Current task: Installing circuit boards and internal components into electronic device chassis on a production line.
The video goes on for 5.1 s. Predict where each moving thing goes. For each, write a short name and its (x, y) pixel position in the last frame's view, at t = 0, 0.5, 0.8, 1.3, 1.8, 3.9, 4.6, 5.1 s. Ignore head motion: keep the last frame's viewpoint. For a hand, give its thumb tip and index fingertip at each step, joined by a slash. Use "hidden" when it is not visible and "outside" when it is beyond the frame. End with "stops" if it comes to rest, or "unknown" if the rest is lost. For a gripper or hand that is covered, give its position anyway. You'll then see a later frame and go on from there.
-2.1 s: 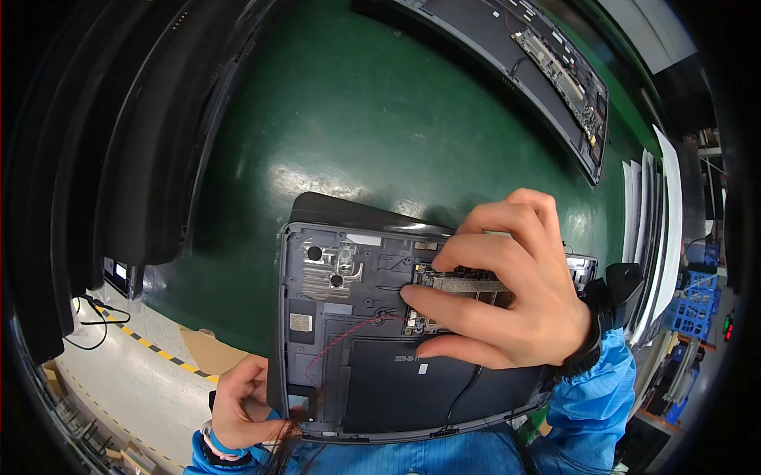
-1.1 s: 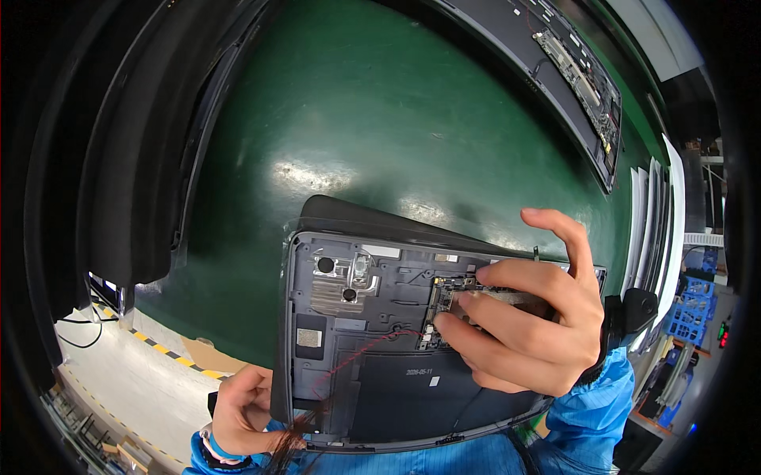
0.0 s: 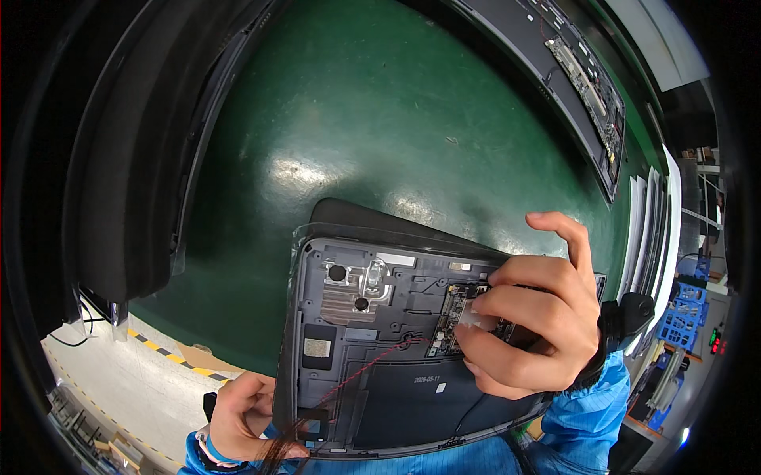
gray tablet chassis with mounted board and red wire: (426, 355) (422, 353) (417, 347) (417, 336) (442, 323) (502, 417) (507, 441) (507, 440)
left hand: (304, 451)/(288, 380) (307, 451)/(288, 380) (310, 440)/(285, 376) (288, 418)/(275, 375) (287, 400)/(281, 366) outside outside outside
right hand: (473, 348)/(467, 336) (489, 338)/(494, 302) (578, 283)/(581, 254) (605, 285)/(607, 263) (590, 370)/(593, 315) (622, 371)/(630, 302) (621, 349)/(618, 285) (618, 347)/(618, 284)

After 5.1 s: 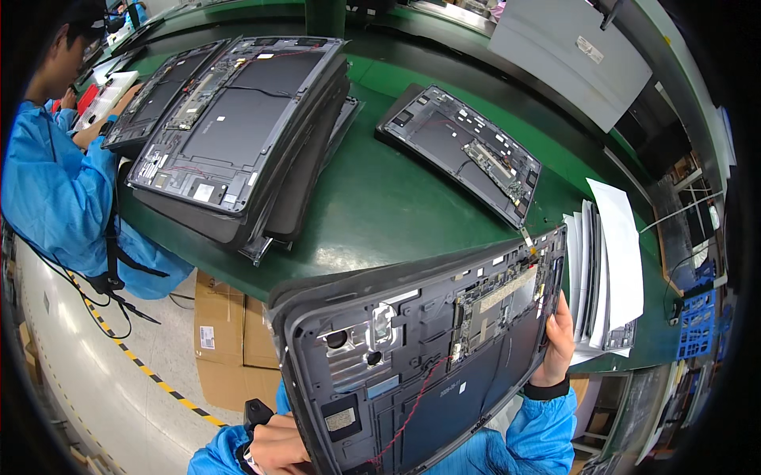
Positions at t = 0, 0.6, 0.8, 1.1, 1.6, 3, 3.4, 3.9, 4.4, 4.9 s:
gray tablet chassis with mounted board and red wire: (452, 362) (428, 331) (391, 263) (161, 65) (176, 87) hidden hidden hidden hidden hidden
gray tablet chassis with black cable: (464, 151) (464, 151) (464, 151) (464, 151) (460, 152) (453, 305) stops
long circuit board with metal shields: (495, 170) (495, 170) (495, 170) (495, 170) (495, 170) (456, 336) (435, 315) (442, 254) (460, 289) (459, 307)
left hand: outside/(346, 463) (314, 422)/(295, 320) (202, 379)/(202, 279) (72, 178)/(92, 144) (122, 125)/(127, 124) (457, 345)/(486, 317) (456, 315)/(479, 285) (482, 250)/(490, 222) (488, 282)/(485, 275) (496, 296)/(505, 276)
right hand: (549, 317)/(541, 279) (568, 294)/(549, 253) (603, 246)/(567, 203) (552, 201)/(542, 178) (517, 176)/(516, 175) (529, 301)/(533, 297) (525, 321)/(528, 312) (503, 345)/(508, 338) (518, 305)/(521, 300) (512, 303)/(524, 296)

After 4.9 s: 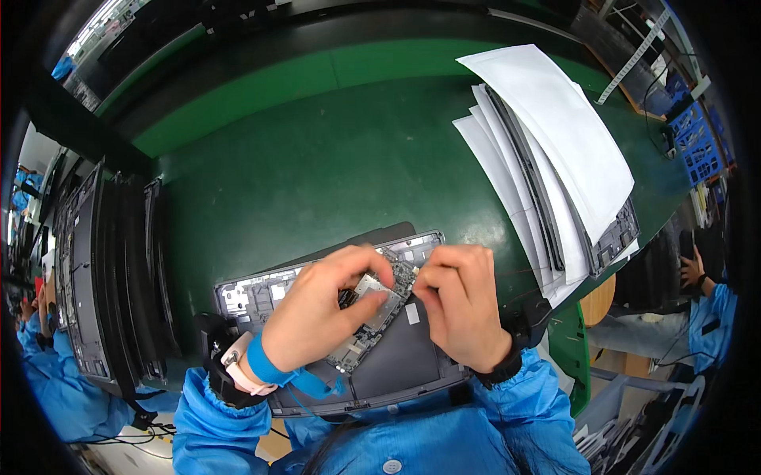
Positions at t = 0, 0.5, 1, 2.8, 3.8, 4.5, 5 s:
long circuit board with metal shields: (372, 309) (376, 300) (378, 306) (375, 308) (372, 313) (353, 289) (353, 287)
left hand: (383, 299)/(384, 268) (390, 298)/(386, 287) (380, 302)/(384, 280) (375, 301)/(377, 278) (358, 308)/(368, 240) (364, 285)/(359, 221) (365, 285)/(359, 224)
right hand: (417, 291)/(420, 283) (409, 297)/(411, 283) (424, 289)/(430, 277) (422, 289)/(427, 275) (421, 293)/(431, 281) (509, 345)/(500, 349) (489, 294)/(480, 294)

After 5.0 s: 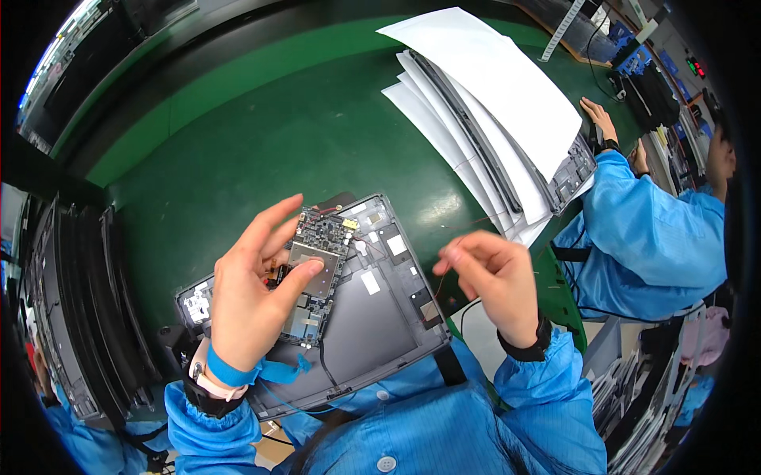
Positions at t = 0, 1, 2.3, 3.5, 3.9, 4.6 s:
long circuit board with metal shields: (315, 275) (319, 266) (338, 282) (290, 263) (295, 267) (299, 268)
left hand: (316, 265)/(299, 204) (322, 259)/(318, 258) (322, 294)/(329, 264) (287, 258)/(288, 225) (296, 262)/(299, 233) (301, 275)/(299, 241)
right hand: (448, 251)/(440, 253) (346, 264)/(340, 256) (380, 256)/(382, 247) (367, 275)/(355, 264) (357, 350)/(327, 321) (366, 378)/(339, 342)

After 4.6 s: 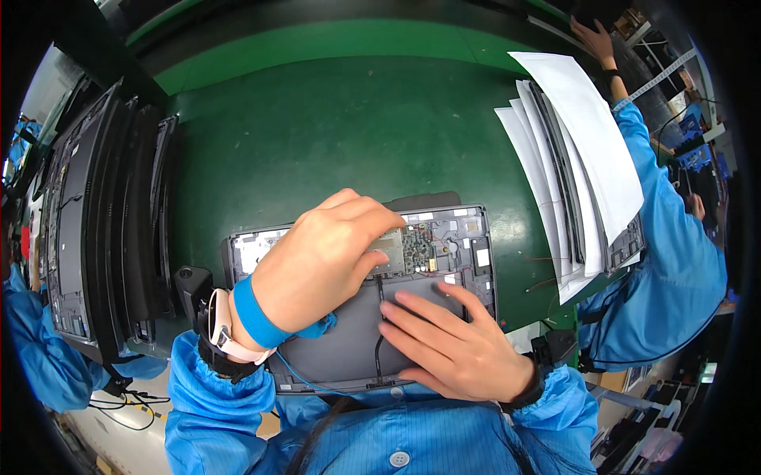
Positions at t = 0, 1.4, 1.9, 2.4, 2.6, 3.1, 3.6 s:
long circuit board with metal shields: (383, 249) (35, 231) stops
left hand: (382, 257)/(396, 223) (255, 152)/(255, 124) unknown
right hand: (404, 375)/(393, 333) (341, 294)/(306, 253) (338, 295)/(310, 264) (338, 294)/(312, 256) (338, 294)/(305, 249) (515, 284)/(508, 254) (505, 261)/(482, 255)

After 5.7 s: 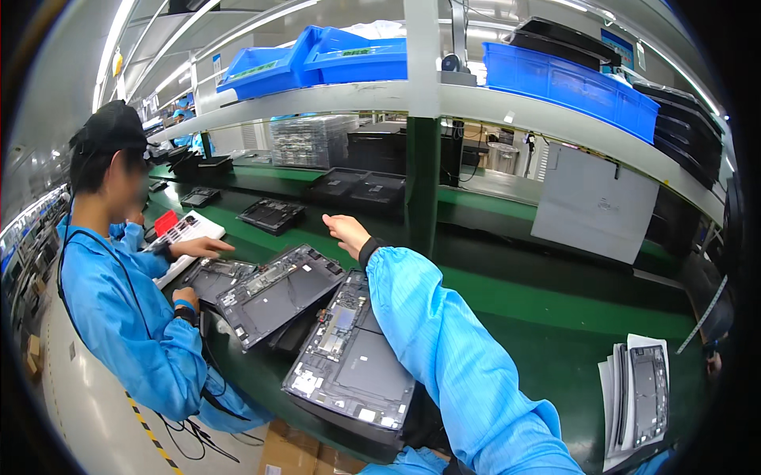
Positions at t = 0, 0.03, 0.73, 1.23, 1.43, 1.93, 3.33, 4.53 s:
left hand: (501, 400)/(496, 375) (503, 400)/(498, 375) (454, 369)/(426, 353) (422, 370)/(417, 353) (418, 371)/(413, 353) (411, 382)/(400, 360) (550, 375)/(553, 349) (544, 390)/(547, 372)
right hand: (319, 215)/(325, 221) (323, 214)/(328, 219) (443, 343)/(442, 337) (414, 343)/(418, 343) (413, 346)/(413, 353) (473, 351)/(472, 345) (510, 359)/(522, 333) unknown

